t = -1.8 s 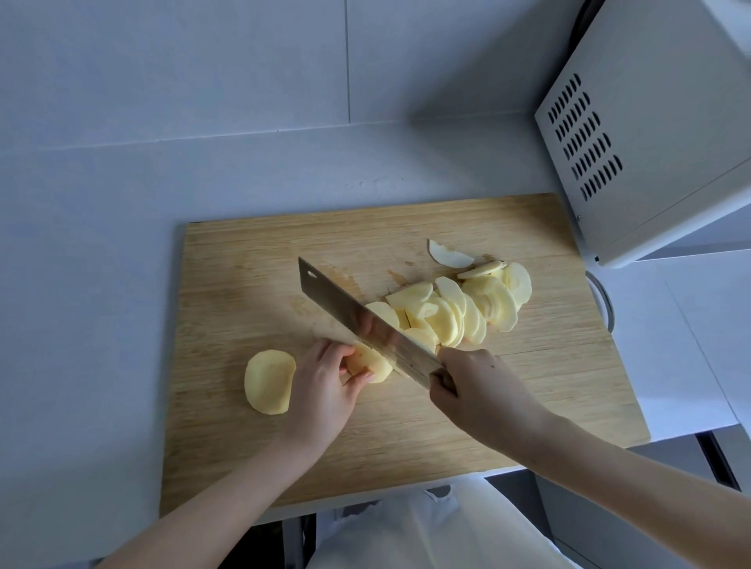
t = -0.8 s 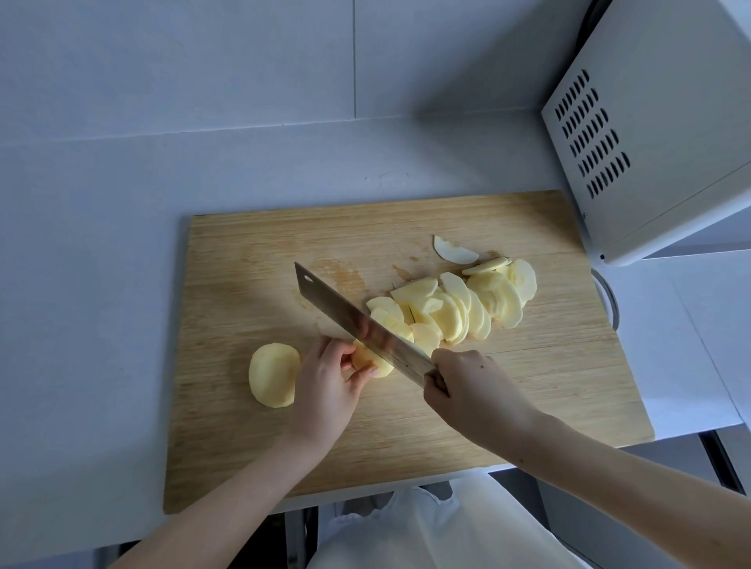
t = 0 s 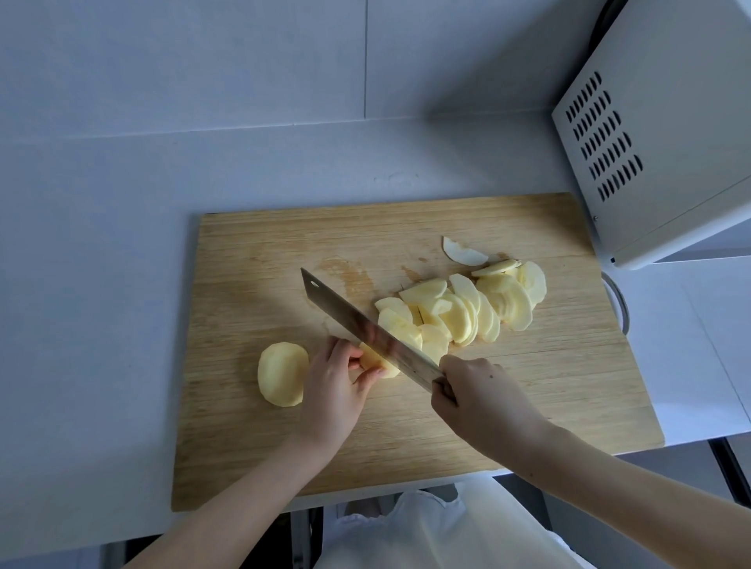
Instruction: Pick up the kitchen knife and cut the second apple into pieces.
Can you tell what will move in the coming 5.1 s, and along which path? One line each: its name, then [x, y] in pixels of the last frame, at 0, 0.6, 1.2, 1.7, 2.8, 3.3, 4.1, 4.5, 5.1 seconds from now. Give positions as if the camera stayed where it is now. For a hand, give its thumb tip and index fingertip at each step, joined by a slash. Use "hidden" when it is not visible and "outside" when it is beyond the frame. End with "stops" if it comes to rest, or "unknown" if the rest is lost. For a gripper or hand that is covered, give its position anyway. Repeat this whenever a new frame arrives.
steel cleaver with wooden handle: [379, 339] [368, 335] [365, 340] [375, 338] [367, 343] [388, 322] [458, 306] [548, 274] [377, 300]
peeled apple half: [379, 361] [378, 363] [378, 363] [378, 361] [377, 363] [384, 351] [389, 343] stops
left hand: [386, 379]/[363, 363] [372, 374]/[360, 361] [373, 374]/[365, 366] [370, 375]/[364, 368] [369, 377]/[364, 369] [371, 360]/[368, 355] [493, 315]/[497, 305] [439, 298]/[430, 282] [315, 402]/[290, 336]
right hand: [432, 374]/[452, 394] [419, 371]/[433, 391] [417, 373]/[427, 385] [427, 374]/[443, 394] [416, 377]/[426, 389] [438, 366]/[456, 386] [509, 383]/[527, 342] [592, 327]/[603, 308] [418, 340]/[442, 364]

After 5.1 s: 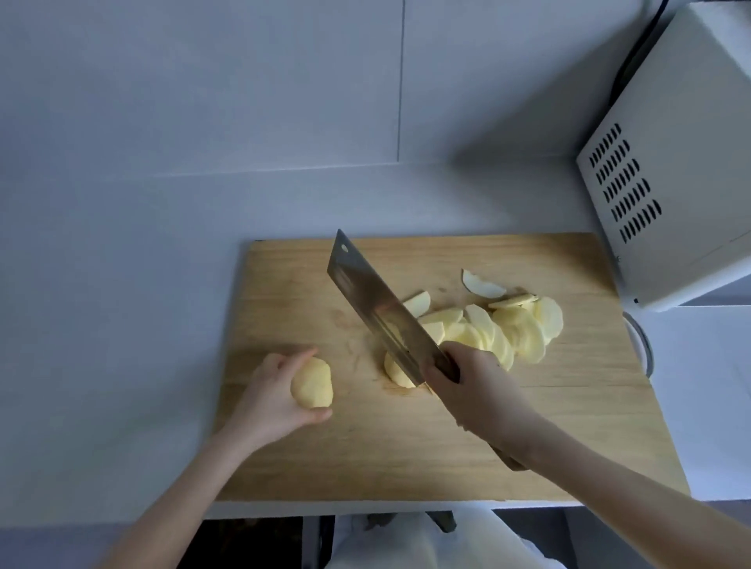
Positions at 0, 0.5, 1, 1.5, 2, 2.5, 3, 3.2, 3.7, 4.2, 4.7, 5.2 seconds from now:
steel cleaver with wooden handle: [391, 321] [366, 357] [355, 364] [350, 362] [343, 366] [350, 371] [347, 370] [344, 370] [343, 371] [345, 363] [332, 371] [339, 372]
peeled apple half: [307, 385] [333, 401] [342, 398] stops
left hand: [332, 413]/[315, 351] [322, 417]/[355, 368] [334, 421]/[354, 373] [327, 432]/[351, 385] [328, 430]/[351, 388] [328, 433]/[350, 391] [327, 431]/[347, 393] [327, 432]/[347, 394] [328, 431]/[347, 394] [327, 428]/[346, 394] [326, 429]/[346, 394] [330, 431]/[340, 397]
right hand: [425, 360]/[446, 384] [405, 391]/[421, 410] [404, 396]/[421, 411] [401, 393]/[415, 405] [395, 396]/[407, 406] [407, 403]/[421, 414] [411, 419]/[423, 425] [403, 404]/[416, 416] [404, 410]/[419, 423] [397, 400]/[410, 414] [386, 403]/[395, 417] [401, 410]/[418, 426]

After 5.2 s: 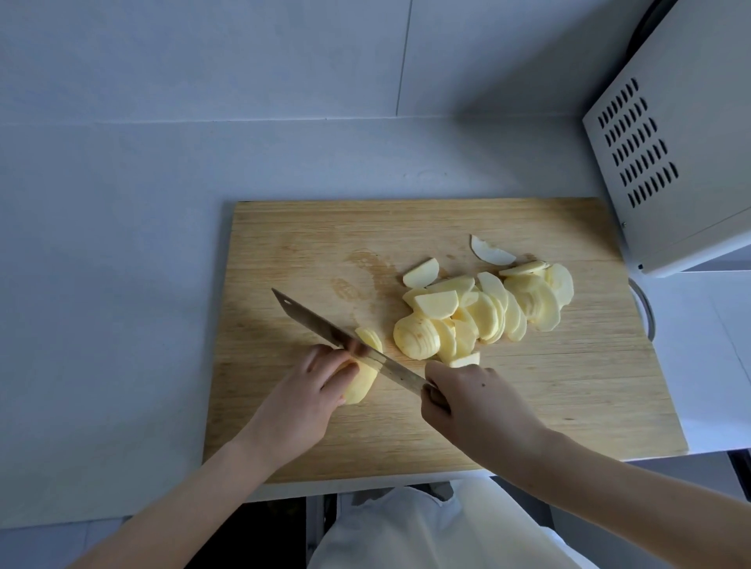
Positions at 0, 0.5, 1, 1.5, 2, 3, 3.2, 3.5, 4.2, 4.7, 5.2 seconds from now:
steel cleaver with wooden handle: [357, 347] [355, 344] [338, 343] [344, 347] [349, 350] [345, 350] [329, 342] [339, 345] [333, 347] [379, 318] [370, 342]
peeled apple half: [351, 378] [351, 378] [350, 381] [349, 380] [348, 381] [348, 381] [347, 383] [347, 382] [346, 385] [364, 365] [363, 364]
left hand: [339, 407]/[350, 372] [337, 405]/[349, 374] [337, 403]/[350, 374] [338, 405]/[348, 376] [335, 407]/[347, 379] [336, 407]/[347, 380] [338, 398]/[348, 376] [335, 409]/[347, 382] [337, 400]/[349, 377] [355, 380]/[361, 359] [359, 380]/[360, 356]
right hand: [425, 385]/[450, 401] [419, 383]/[440, 397] [397, 377]/[413, 387] [411, 379]/[433, 394] [417, 390]/[442, 403] [412, 384]/[435, 399] [389, 379]/[405, 388] [408, 385]/[429, 398] [392, 379]/[409, 392] [438, 366]/[457, 383] [437, 382]/[461, 397]

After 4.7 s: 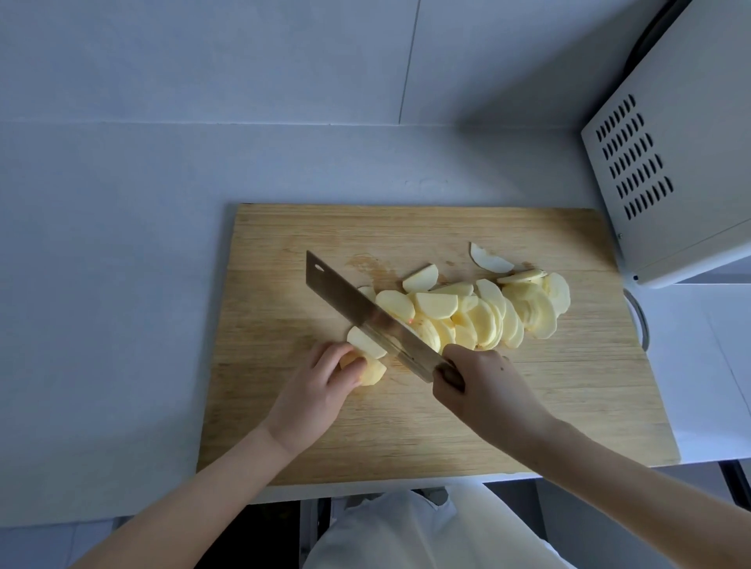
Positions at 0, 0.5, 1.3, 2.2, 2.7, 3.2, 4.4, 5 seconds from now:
steel cleaver with wooden handle: [379, 323] [370, 346] [367, 354] [337, 355] [354, 360] [339, 361] [343, 353] [336, 357]
peeled apple half: [363, 368] [362, 368] [360, 382] stops
left hand: [353, 384]/[360, 363] [357, 384]/[359, 360] [355, 398]/[355, 379] [353, 392]/[354, 379] [352, 394]/[351, 377] [350, 392]/[339, 383] stops
right hand: [437, 371]/[456, 388] [435, 387]/[460, 402] [435, 394]/[460, 411] [399, 387]/[413, 396] [421, 398]/[443, 418] [402, 391]/[420, 405] [409, 391]/[431, 408] [396, 393]/[414, 408]

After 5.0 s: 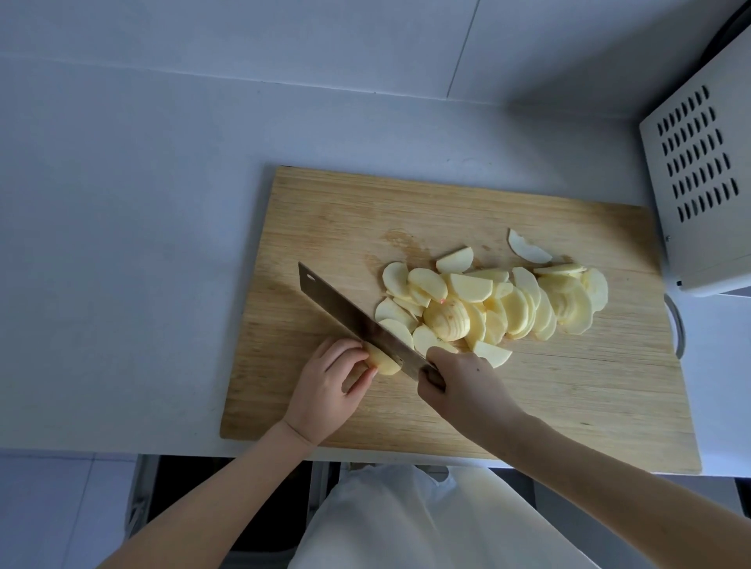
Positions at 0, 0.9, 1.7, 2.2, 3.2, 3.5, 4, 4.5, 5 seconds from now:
steel cleaver with wooden handle: [367, 327] [370, 328] [367, 336] [387, 310] [468, 322] [507, 320] [595, 274] [428, 219] [366, 203]
peeled apple half: [381, 359] [381, 359] [378, 360] [386, 346] [392, 342] stops
left hand: [373, 365]/[366, 355] [372, 362]/[367, 354] [375, 364]/[366, 355] [381, 349]/[369, 341] [515, 343]/[519, 336] [470, 315]/[479, 302] [437, 317]/[436, 295] [357, 237]/[354, 236] [316, 203]/[320, 206]
right hand: [423, 370]/[442, 386] [428, 374]/[448, 391] [423, 375]/[440, 393] [444, 364]/[469, 384] [520, 407]/[558, 362] [554, 402]/[587, 355] [643, 332]/[680, 306] [481, 247]/[474, 222] [425, 219]/[412, 207]

